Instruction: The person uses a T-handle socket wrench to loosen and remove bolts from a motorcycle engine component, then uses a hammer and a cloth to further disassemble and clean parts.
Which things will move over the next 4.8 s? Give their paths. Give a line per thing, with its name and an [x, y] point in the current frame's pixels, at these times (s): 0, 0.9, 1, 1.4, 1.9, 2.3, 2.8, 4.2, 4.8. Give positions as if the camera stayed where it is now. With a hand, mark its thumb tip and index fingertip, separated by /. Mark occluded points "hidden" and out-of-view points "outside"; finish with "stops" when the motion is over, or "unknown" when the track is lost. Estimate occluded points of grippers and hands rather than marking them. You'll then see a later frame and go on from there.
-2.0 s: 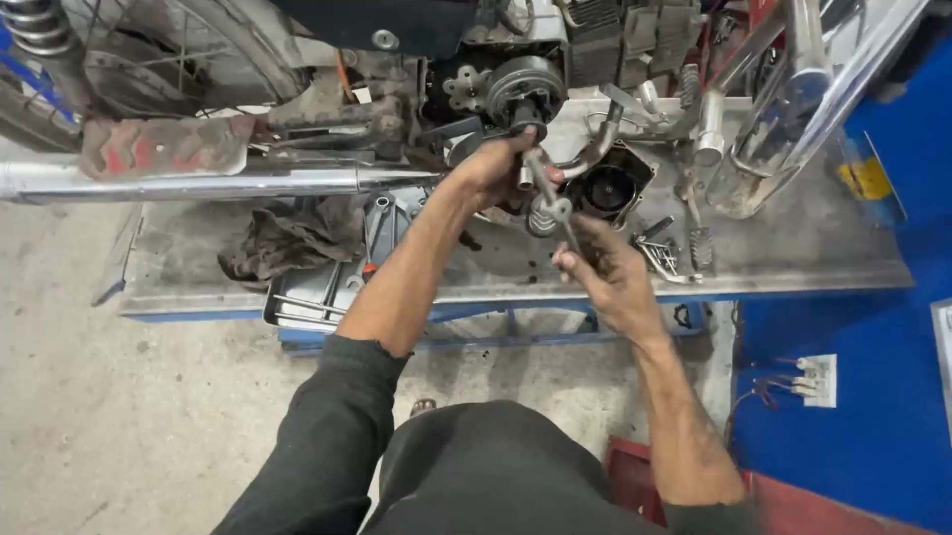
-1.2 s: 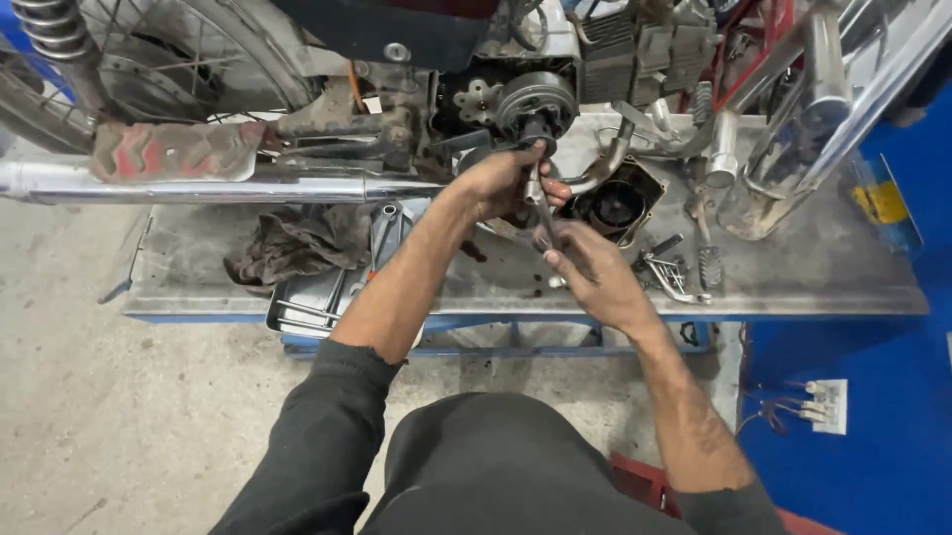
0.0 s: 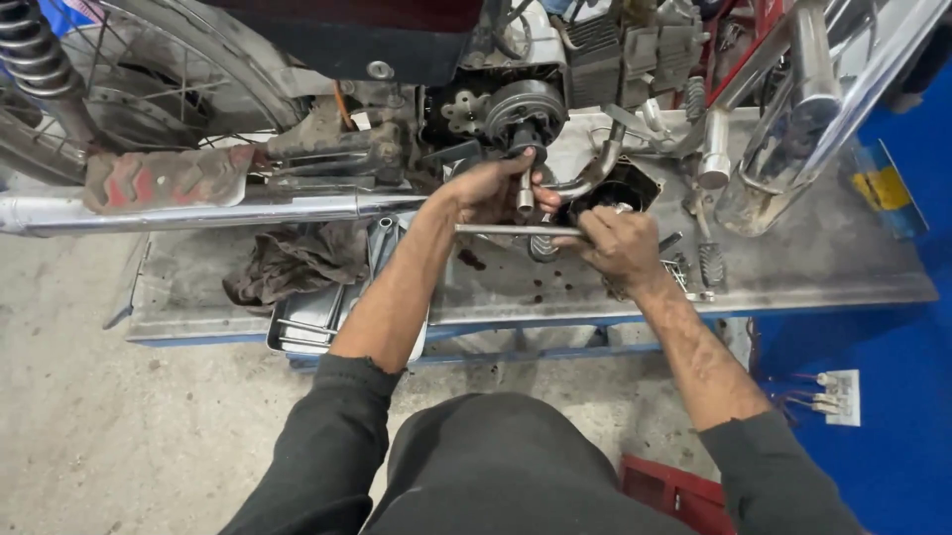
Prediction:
steel T-handle wrench bar: [535, 230] [540, 222] [539, 227] [545, 295] [587, 249] [613, 225] [554, 273] [640, 190] [623, 202]
right hand: [555, 246]/[590, 236] [568, 226]/[592, 235] [572, 241]/[594, 241] [560, 263]/[581, 261] [575, 239]/[584, 247] [584, 228]/[597, 241] [572, 253]/[591, 246] [644, 184]/[609, 189] [637, 195]/[606, 195]

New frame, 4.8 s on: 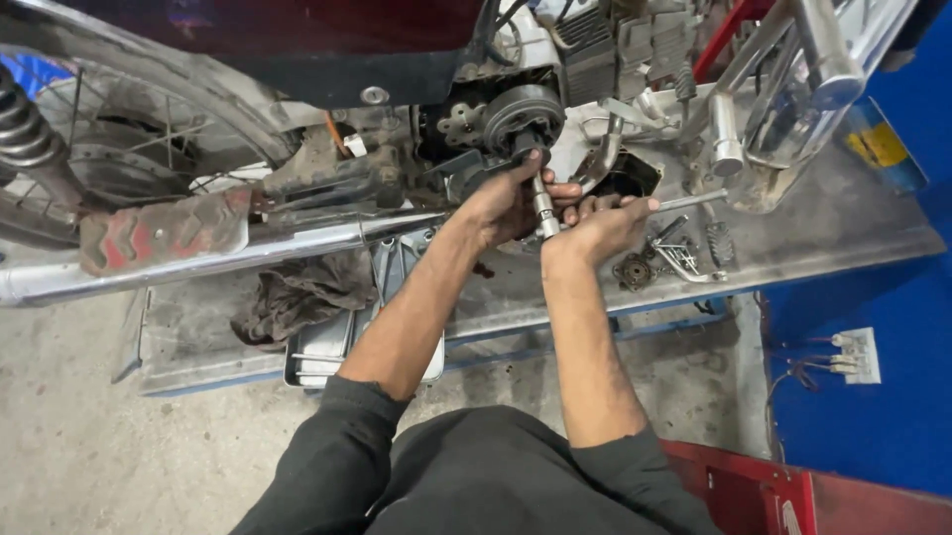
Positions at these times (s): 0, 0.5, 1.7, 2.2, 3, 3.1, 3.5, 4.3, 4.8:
steel T-handle wrench bar: [640, 208] [647, 202] [648, 197] [645, 198] [644, 185] [646, 184] [635, 210] [623, 214] [628, 218]
left hand: [541, 149]/[555, 175] [551, 150]/[566, 178] [508, 144]/[519, 161] [510, 138]/[519, 164] [504, 139]/[514, 163] [504, 139]/[514, 163] [502, 139]/[512, 164] [501, 143]/[523, 152] [503, 142]/[516, 163]
right hand: [653, 199]/[621, 203] [657, 192]/[624, 193] [648, 180]/[624, 191] [654, 184]/[622, 194] [634, 151]/[615, 185] [651, 164]/[620, 183] [642, 201]/[619, 204] [566, 236]/[594, 200] [616, 218]/[656, 219]

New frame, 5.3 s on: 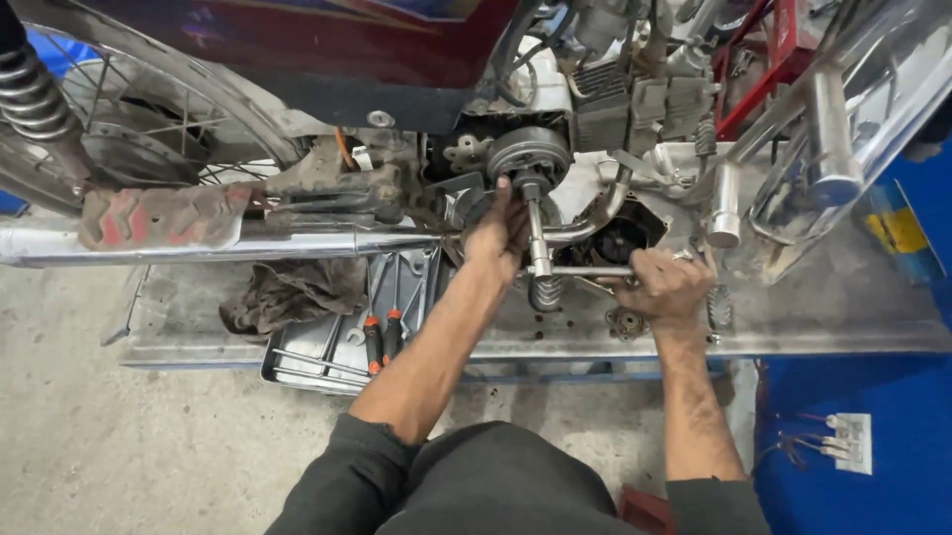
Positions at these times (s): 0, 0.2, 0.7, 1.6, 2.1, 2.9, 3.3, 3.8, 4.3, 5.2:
steel T-handle wrench bar: [613, 272] [612, 273] [608, 275] [608, 280] [609, 283] [604, 280] [596, 281] [586, 286] [577, 286] [447, 254]
left hand: [507, 172]/[516, 197] [509, 173]/[518, 197] [508, 176]/[518, 200] [509, 176]/[518, 202] [506, 177]/[523, 201] [510, 177]/[522, 202] [506, 181]/[516, 205] [506, 177]/[520, 207] [508, 180]/[505, 211] [503, 198]/[501, 224]
right hand: [605, 275]/[642, 279] [600, 281]/[639, 282] [594, 280]/[635, 283] [589, 284]/[626, 286] [521, 307]/[552, 261] [510, 272]/[524, 219] [575, 288]/[591, 278] [573, 290]/[588, 283] [578, 290]/[580, 282] [434, 259]/[446, 248]

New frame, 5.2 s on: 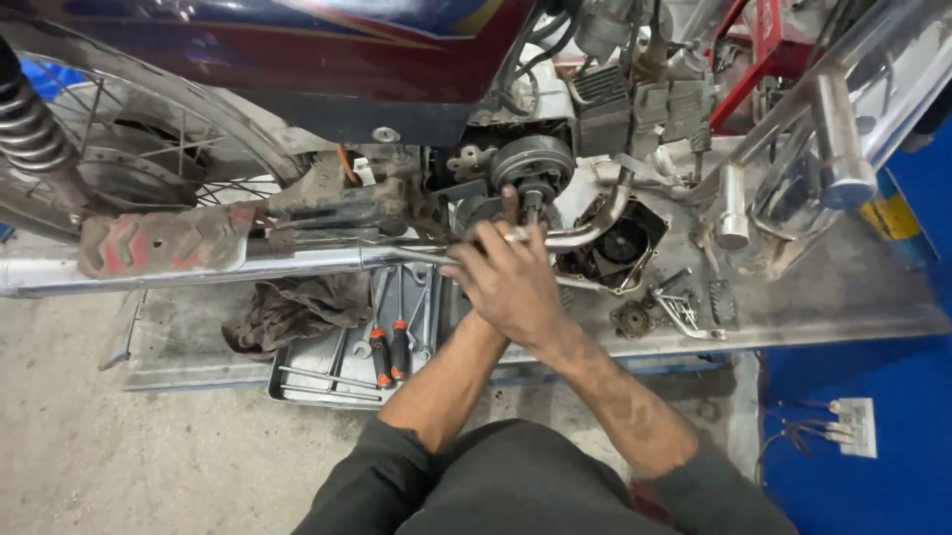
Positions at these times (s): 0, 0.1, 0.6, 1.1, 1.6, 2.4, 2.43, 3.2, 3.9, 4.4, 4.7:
steel T-handle wrench bar: [458, 263] [461, 261] [477, 282] [481, 272] [524, 223] [614, 253] [614, 254] [606, 261] [613, 258] [618, 254] [619, 267]
left hand: [507, 202]/[505, 228] [511, 199]/[509, 224] [517, 195]/[513, 218] [490, 207]/[489, 225] [509, 199]/[507, 214] [512, 175]/[516, 200] [517, 180]/[522, 203] [517, 172]/[528, 196] [520, 209]/[523, 224] [524, 207]/[525, 224] [517, 200]/[526, 217]
right hand: [445, 269]/[457, 257] [425, 262]/[439, 255] [445, 286]/[453, 274] [439, 263]/[459, 272] [493, 190]/[506, 240] [671, 221]/[629, 251] [671, 222]/[629, 251] [566, 225]/[542, 248] [532, 239]/[524, 244] [538, 239]/[528, 244] [536, 251]/[526, 251]

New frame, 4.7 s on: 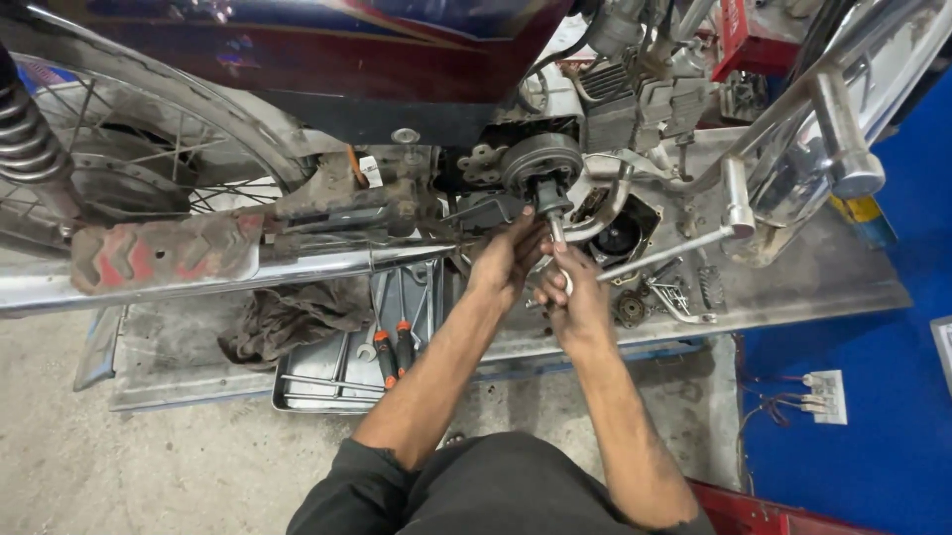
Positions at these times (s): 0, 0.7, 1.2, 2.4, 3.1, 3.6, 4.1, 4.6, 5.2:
steel T-handle wrench bar: [637, 265] [657, 337] [666, 321] [608, 234] [612, 229] [581, 219] [552, 229] [544, 229] [544, 229]
chrome socket with extension: [558, 233] [571, 267] [576, 264] [555, 218] stops
left hand: [535, 202]/[539, 217] [533, 197]/[533, 212] [527, 182]/[531, 197] [526, 182]/[530, 197] [524, 181]/[533, 197] [528, 181]/[532, 197] [530, 176]/[525, 196] [527, 187]/[522, 195] [530, 183]/[530, 195]
right hand: [555, 251]/[544, 251] [577, 308]/[565, 310] [587, 307]/[573, 310] [547, 230]/[542, 234] [542, 236]/[541, 234] [543, 241]/[542, 252] [539, 242]/[546, 243] [535, 250]/[547, 242] [533, 264]/[546, 249]

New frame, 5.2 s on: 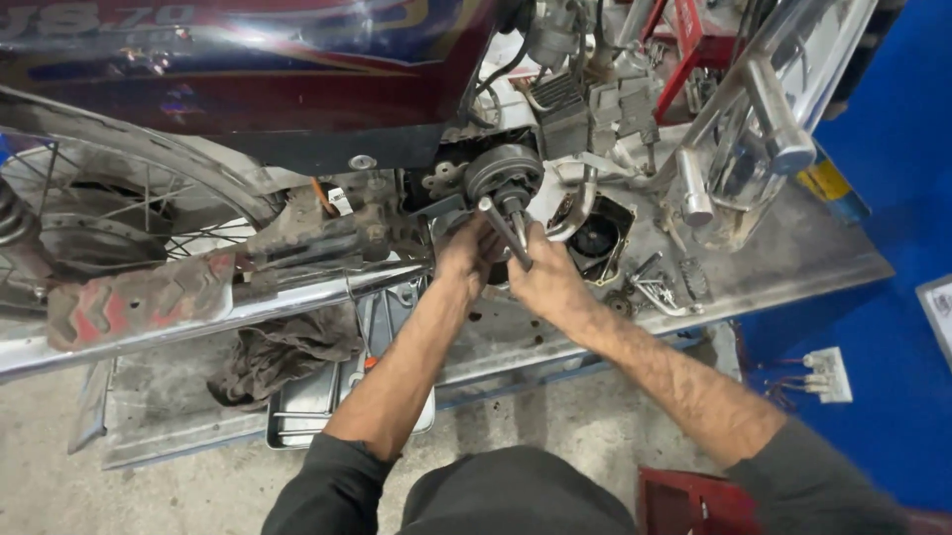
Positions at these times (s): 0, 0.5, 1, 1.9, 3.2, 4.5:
steel T-handle wrench bar: [509, 239] [502, 243] [501, 241] [504, 238] [491, 244] [486, 246]
left hand: [493, 196]/[496, 209] [491, 198]/[498, 214] [490, 205]/[498, 215] [489, 200]/[498, 212] [456, 204]/[467, 252] [496, 197]/[509, 215]
right hand: [502, 275]/[514, 259] [501, 273]/[513, 256] [501, 270]/[513, 257] [500, 269]/[514, 247] [505, 278]/[515, 262] [508, 274]/[526, 238]

